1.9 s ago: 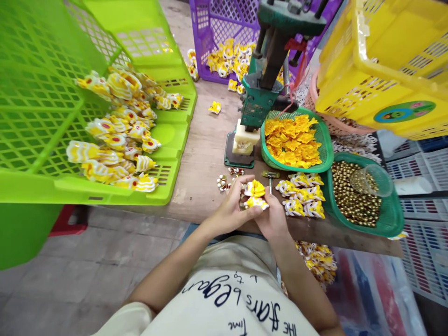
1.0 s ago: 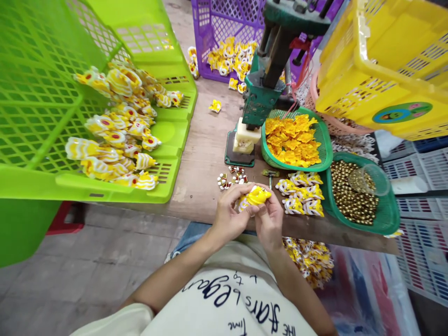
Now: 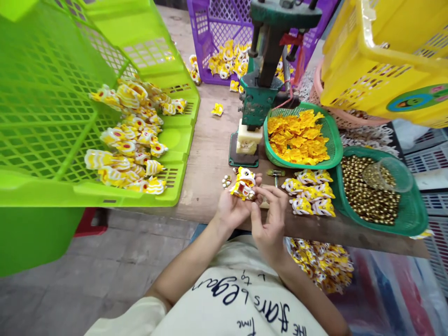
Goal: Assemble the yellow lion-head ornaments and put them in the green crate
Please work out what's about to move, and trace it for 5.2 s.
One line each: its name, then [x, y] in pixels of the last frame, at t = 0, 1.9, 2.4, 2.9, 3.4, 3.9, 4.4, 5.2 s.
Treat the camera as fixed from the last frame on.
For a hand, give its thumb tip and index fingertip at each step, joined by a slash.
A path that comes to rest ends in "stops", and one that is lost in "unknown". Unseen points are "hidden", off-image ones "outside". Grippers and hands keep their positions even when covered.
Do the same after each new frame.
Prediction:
yellow lion-head ornament: [244, 184] [244, 150] [242, 150] [242, 150] [242, 150] [242, 150] [245, 148] [290, 205]
press lever with red knob: [287, 70] hidden hidden hidden [282, 146] [294, 99] [308, 42] [289, 58]
left hand: [243, 179]/[257, 173] [242, 156]/[239, 150] [235, 138]/[238, 131] [234, 138]/[238, 131] [233, 138]/[238, 132] [229, 133]/[233, 130] [253, 149]/[238, 143] [279, 197]/[280, 201]
right hand: [257, 204]/[255, 189] [266, 158]/[270, 156] unknown

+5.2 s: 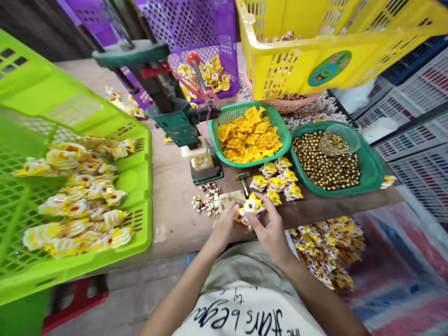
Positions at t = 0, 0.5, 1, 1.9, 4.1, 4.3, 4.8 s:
yellow lion-head ornament: [251, 208] [266, 206] [265, 205] [269, 200] hidden hidden hidden
bunch of yellow lion-head ornaments: [278, 189] [278, 189] [278, 189] [275, 196] [344, 244] hidden hidden
left hand: [241, 204]/[246, 205] [253, 214]/[265, 189] [258, 209]/[266, 184] [264, 198]/[263, 204] [325, 228]/[335, 220] [273, 194]/[273, 169] [274, 191]/[273, 169]
right hand: [249, 214]/[254, 195] [262, 213]/[266, 199] [280, 211]/[292, 197] [278, 199]/[281, 193] [347, 247]/[350, 236] [290, 196]/[297, 180] [280, 177]/[288, 166]

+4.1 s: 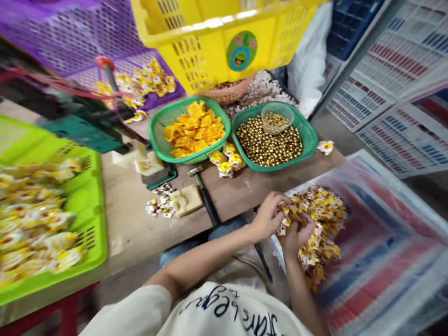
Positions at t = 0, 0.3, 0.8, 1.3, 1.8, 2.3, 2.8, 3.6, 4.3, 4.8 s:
bunch of yellow lion-head ornaments: [227, 161] [227, 161] [225, 162] [222, 164] [295, 216] [308, 233] hidden hidden hidden hidden
yellow-white lion face piece: hidden hidden [108, 153] [108, 153] [108, 153] [108, 153] [108, 153] [103, 169] [140, 191] [214, 185]
yellow-white striped lion jaw piece: [72, 166] [72, 166] [72, 166] [72, 166] [72, 166] [72, 166] [72, 166] [72, 166] [72, 166] [103, 184]
left hand: [270, 204]/[278, 194] [223, 184]/[217, 160] [224, 181]/[219, 160] [218, 183]/[218, 157] [287, 234]/[295, 214] [328, 238]/[329, 231] [177, 208]/[180, 205] [99, 161]/[97, 159] [109, 184]/[108, 180] [67, 166]/[66, 164]
right hand: [293, 217]/[296, 206] [232, 181]/[238, 165] [222, 166]/[232, 154] [218, 157]/[225, 146] [297, 215]/[305, 210] unknown

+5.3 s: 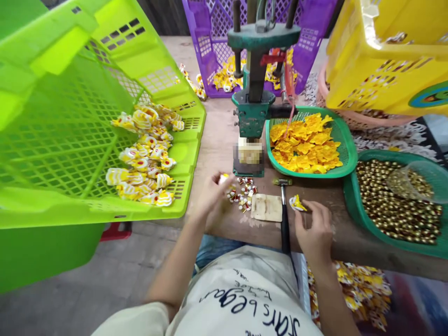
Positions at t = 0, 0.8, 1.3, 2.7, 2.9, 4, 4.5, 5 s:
yellow-white striped lion jaw piece: [224, 179] [262, 205] stops
small black-handled hammer: [284, 215] [284, 215] [284, 215] [284, 215] [284, 215] hidden [275, 227] [295, 223]
left hand: [235, 176]/[233, 177] [262, 212]/[259, 200] [243, 192]/[246, 188] [260, 197]/[254, 203] [259, 197]/[253, 203] [260, 197]/[253, 201] [262, 197]/[253, 201] [262, 207]/[260, 197]
right hand: [295, 210]/[296, 201] [265, 211]/[264, 207] [265, 215]/[261, 210] [262, 198]/[259, 197] [263, 198]/[259, 196] unknown

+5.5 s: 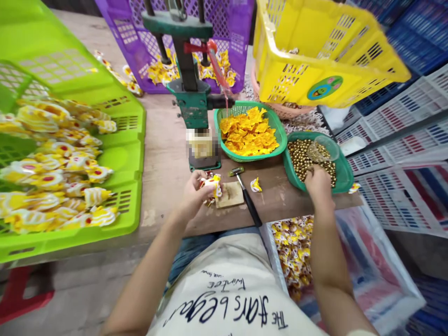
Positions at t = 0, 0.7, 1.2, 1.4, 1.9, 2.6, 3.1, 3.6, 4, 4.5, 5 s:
yellow-white lion face piece: [256, 185] [256, 185] [256, 185] [256, 185] [256, 186] [240, 194] [237, 195] [235, 190] [221, 181] [217, 180] [227, 186]
yellow-white striped lion jaw piece: [212, 186] [229, 191] [232, 192] [231, 193] [269, 194] [255, 206] [242, 210] [236, 207] [223, 194] [217, 191] [226, 200]
orange-yellow plastic back piece: hidden hidden hidden hidden hidden hidden hidden hidden hidden [239, 171] [231, 186]
small red-white tongue piece: [221, 192] [223, 191] [226, 196] [225, 198] [266, 197] hidden hidden hidden hidden hidden hidden
left hand: [217, 187]/[208, 179] [234, 188]/[235, 179] [234, 193]/[235, 184] [233, 196]/[235, 185] [255, 189]/[260, 173] [243, 201]/[247, 187] [236, 200]/[243, 186] [231, 193]/[240, 183] [212, 180]/[223, 178] [207, 177]/[219, 175] [219, 183]/[222, 182]
right hand: [305, 175]/[303, 173] [253, 192]/[253, 188] [239, 198]/[235, 198] [239, 199]/[233, 199] [271, 198]/[273, 190] [254, 209]/[254, 193] [246, 213]/[241, 197] [234, 211]/[237, 192] [264, 143]/[264, 136] [246, 168]/[243, 164] [234, 192]/[234, 184]

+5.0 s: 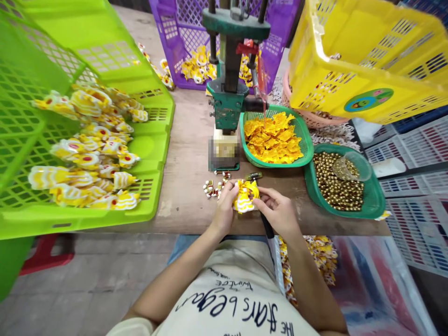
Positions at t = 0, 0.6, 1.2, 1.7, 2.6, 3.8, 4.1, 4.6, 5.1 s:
yellow-white lion face piece: [245, 189] [251, 196] [252, 199] [254, 201] [253, 201] [248, 204] [242, 200] [226, 185] [221, 153]
yellow-white striped lion jaw piece: [244, 204] [252, 212] [256, 217] [258, 220] [257, 219] [251, 224] [245, 220] [231, 204] [225, 162]
orange-yellow plastic back piece: [251, 190] [255, 198] [260, 202] [261, 202] [259, 202] [254, 204] [247, 200] [232, 183] [223, 152]
left hand: [240, 186]/[243, 185] [250, 192]/[250, 191] [251, 198]/[252, 191] [254, 200]/[256, 193] [255, 200]/[256, 195] [247, 208]/[254, 197] [245, 205]/[248, 194] [230, 185]/[229, 180] [225, 166]/[223, 155]
right hand: [253, 198]/[253, 189] [255, 204]/[255, 190] [262, 209]/[264, 195] [265, 209]/[264, 197] [262, 208]/[261, 199] [257, 211]/[252, 205] [250, 206]/[246, 199] [234, 192]/[239, 177] [229, 164]/[231, 160]

